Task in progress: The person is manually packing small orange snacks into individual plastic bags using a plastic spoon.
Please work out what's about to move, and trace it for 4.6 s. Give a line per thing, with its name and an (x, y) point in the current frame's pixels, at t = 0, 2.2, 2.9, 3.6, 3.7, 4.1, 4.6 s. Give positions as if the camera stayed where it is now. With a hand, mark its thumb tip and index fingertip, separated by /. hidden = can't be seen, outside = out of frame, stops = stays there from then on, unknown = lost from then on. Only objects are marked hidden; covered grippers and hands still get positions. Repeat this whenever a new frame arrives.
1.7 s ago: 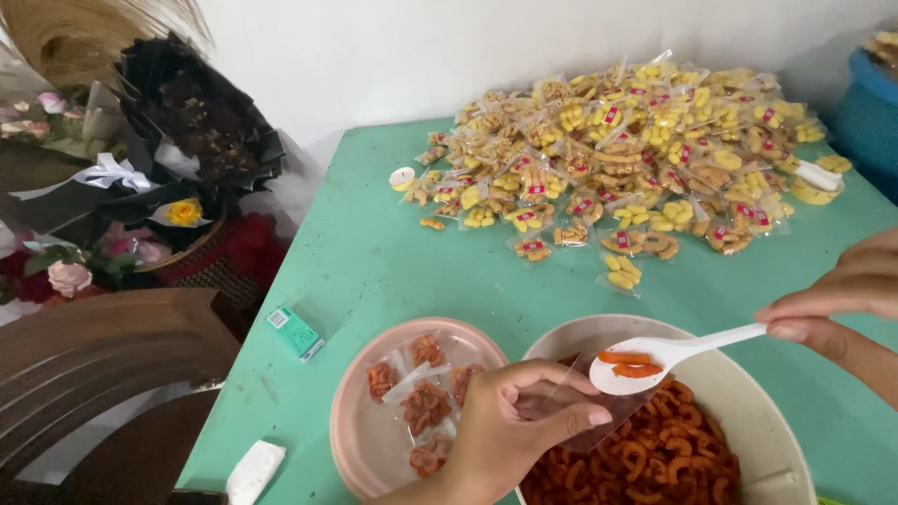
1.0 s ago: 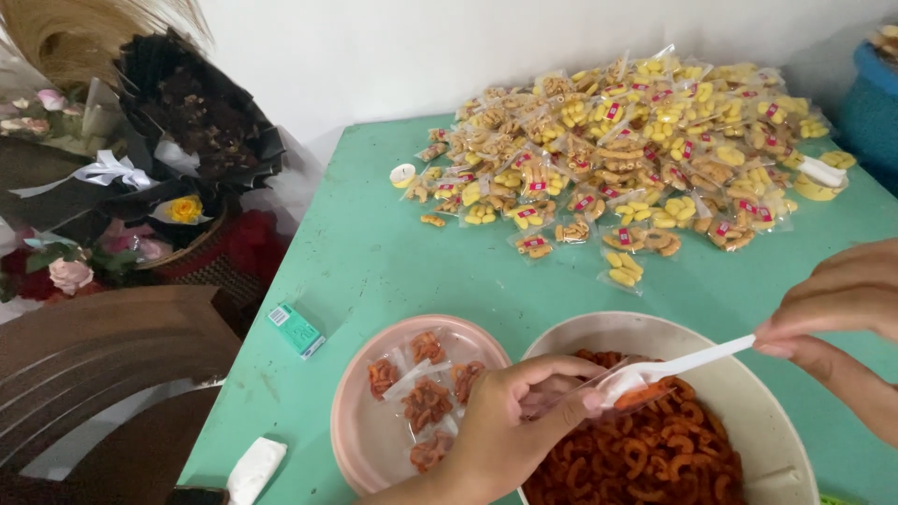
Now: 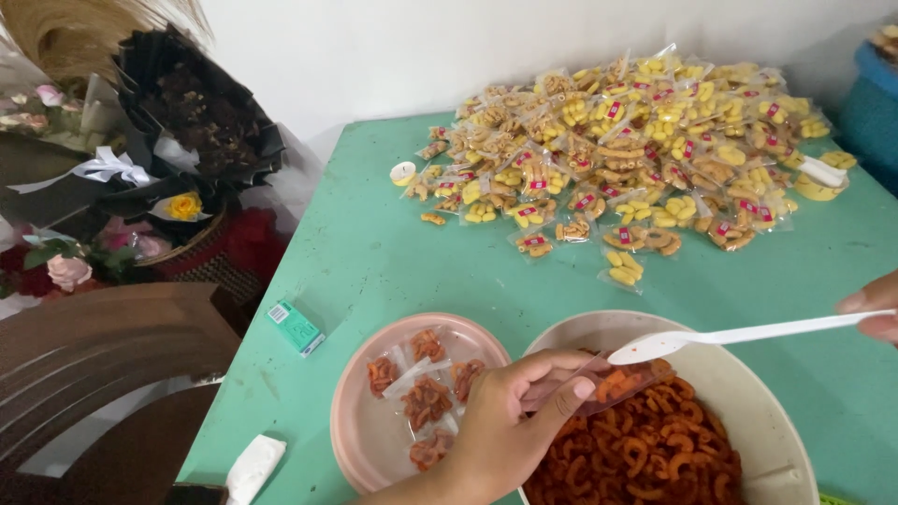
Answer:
white plastic spoon: (718, 338) (679, 361) (667, 369) (660, 401) (660, 406) (660, 425) (650, 421)
small clear plastic snack bag: (617, 383) (597, 378) (607, 380) (605, 378) (608, 377) (614, 377) (618, 375)
left hand: (588, 380)/(603, 361) (574, 362)/(587, 361) (582, 367)/(604, 349) (587, 371)/(603, 349) (595, 379)/(604, 350) (605, 392)/(603, 347) (604, 392)/(603, 346)
right hand: (838, 314)/(834, 319) (732, 305)/(719, 311) (696, 324)/(699, 332) (684, 345)/(690, 349) (677, 350)/(692, 354) (690, 383)/(688, 380) (673, 371)/(687, 371)

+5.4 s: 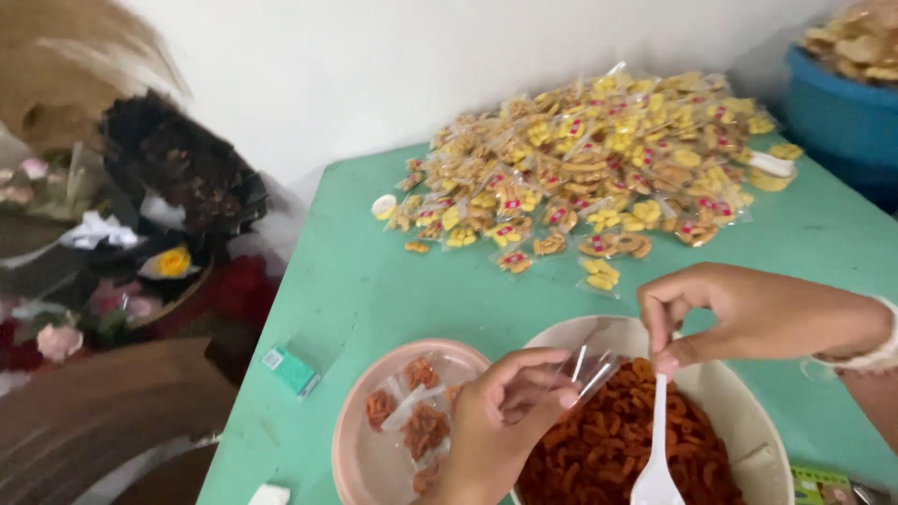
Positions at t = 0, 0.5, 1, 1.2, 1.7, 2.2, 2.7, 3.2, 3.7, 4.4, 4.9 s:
white plastic spoon: (658, 452) (339, 299) (457, 261) (577, 251) (666, 273) (652, 290) (697, 271) (617, 355) (582, 400) (606, 366) (607, 390)
small clear plastic snack bag: (589, 372) (557, 373) (529, 375) (556, 375) (585, 375) (580, 370) stops
right hand: (644, 361)/(655, 359) (354, 201)/(360, 188) (498, 182)/(504, 181) (653, 185)/(653, 188) (785, 233)/(796, 228) (781, 261)/(785, 249) (830, 246)/(812, 236) (659, 320)/(661, 323) (612, 346)/(628, 348) (639, 323)/(644, 334) (631, 330)/(644, 338)

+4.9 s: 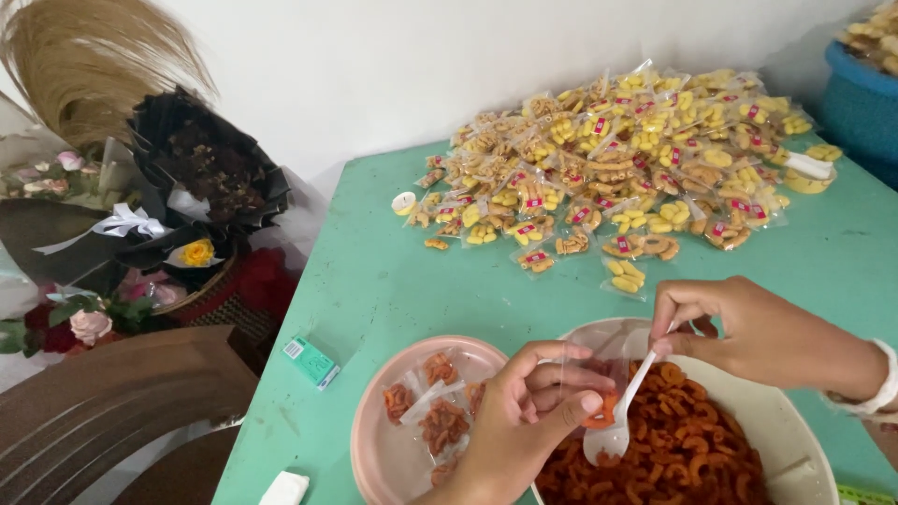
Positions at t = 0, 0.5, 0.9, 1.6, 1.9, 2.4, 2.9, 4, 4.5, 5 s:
white plastic spoon: (624, 404) (629, 390) (661, 332) (682, 299) (678, 299) (675, 326) (650, 377) (635, 370) (636, 388) (656, 374)
right hand: (643, 343)/(656, 351) (654, 323)/(667, 332) (721, 272)/(723, 277) (797, 249)/(811, 239) (788, 260)/(782, 271) (771, 283)/(767, 285) (687, 329)/(688, 332) (668, 327)/(675, 331) (655, 331)/(670, 341) (689, 316)/(689, 318)

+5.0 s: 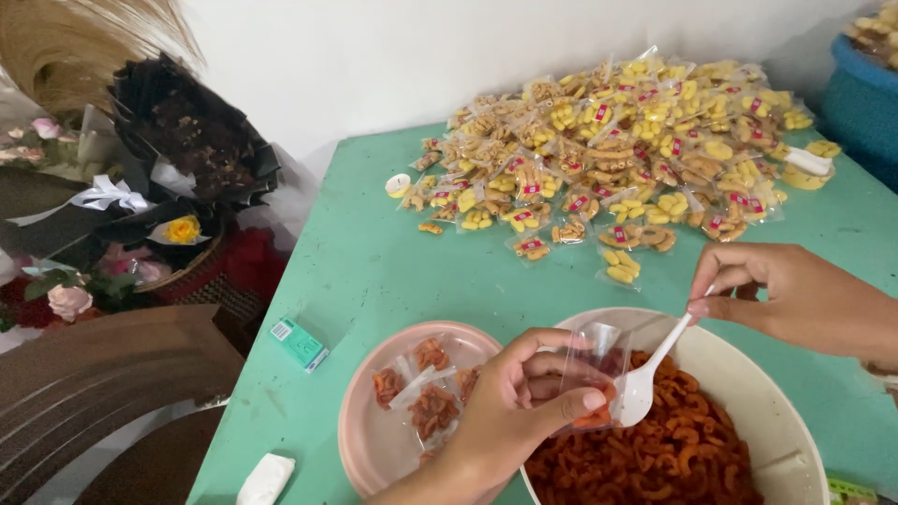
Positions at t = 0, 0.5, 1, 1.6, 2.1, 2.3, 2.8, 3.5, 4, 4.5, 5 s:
white plastic spoon: (651, 366) (638, 385) (638, 383) (633, 398) (616, 406) (610, 414) (636, 386) (700, 281) (684, 288) (683, 291) (699, 279)
left hand: (597, 387)/(592, 345) (596, 386)/(592, 343) (595, 384)/(591, 342) (590, 379)/(588, 342) (591, 380)/(587, 341) (591, 381)/(585, 342) (575, 365)/(570, 336) (594, 387)/(588, 343) stops
right hand: (687, 309)/(687, 311) (665, 325)/(674, 333) (666, 325)/(674, 335) (649, 330)/(666, 340) (637, 341)/(652, 349) (626, 351)/(648, 356) (667, 315)/(681, 324) (804, 235)/(796, 243) (799, 257)/(788, 256) (814, 268)/(798, 255) (812, 240)/(804, 231)

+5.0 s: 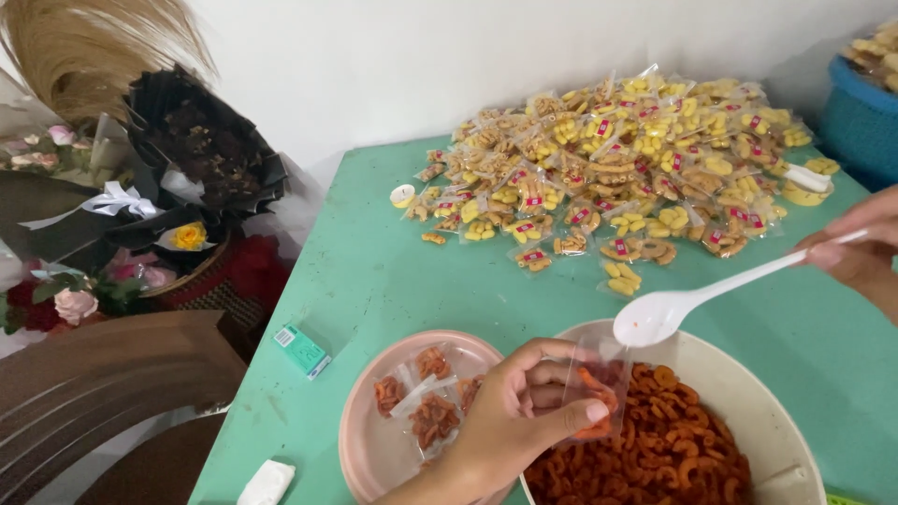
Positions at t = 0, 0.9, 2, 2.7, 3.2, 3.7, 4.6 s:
white plastic spoon: (702, 295) (612, 367) hidden hidden hidden (696, 310) (628, 374)
small clear plastic snack bag: (598, 393) (609, 411) (598, 396) (595, 394) (596, 395) (594, 386) (596, 406)
left hand: (599, 400)/(596, 359) (601, 408)/(611, 393) (582, 378)/(596, 355) (583, 376)/(595, 353) (581, 376)/(594, 353) (577, 370)/(584, 342) (604, 404)/(603, 368)
right hand: (814, 257)/(805, 248) (654, 335)/(666, 345) unknown

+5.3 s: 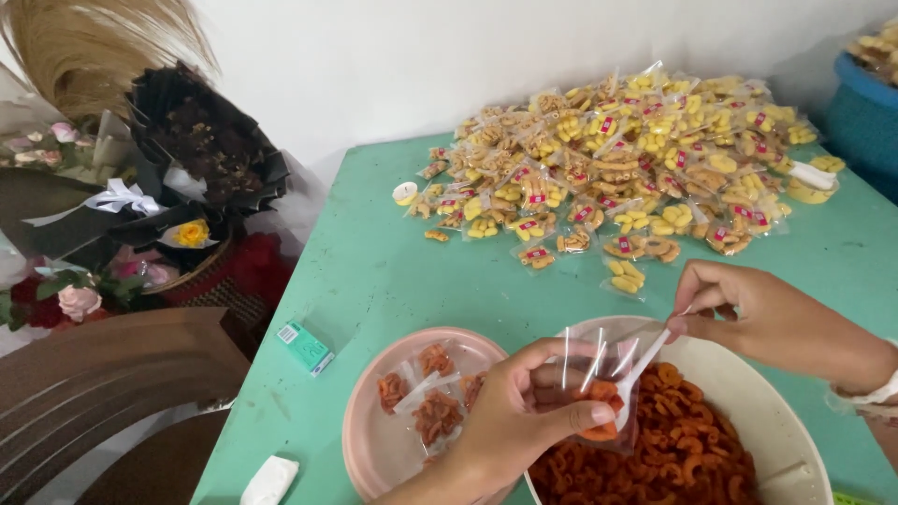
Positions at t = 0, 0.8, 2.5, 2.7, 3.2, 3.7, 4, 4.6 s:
white plastic spoon: (634, 375) (713, 294) hidden hidden (709, 328) (704, 340) stops
left hand: (608, 403)/(603, 352) (614, 408)/(609, 351) (610, 407)/(611, 377) (604, 400)/(611, 364) (603, 398)/(589, 353) (601, 389)/(608, 381) (608, 399)/(608, 357) (598, 382)/(610, 372)
right hand: (660, 320)/(677, 325) (835, 244)/(820, 255) unknown

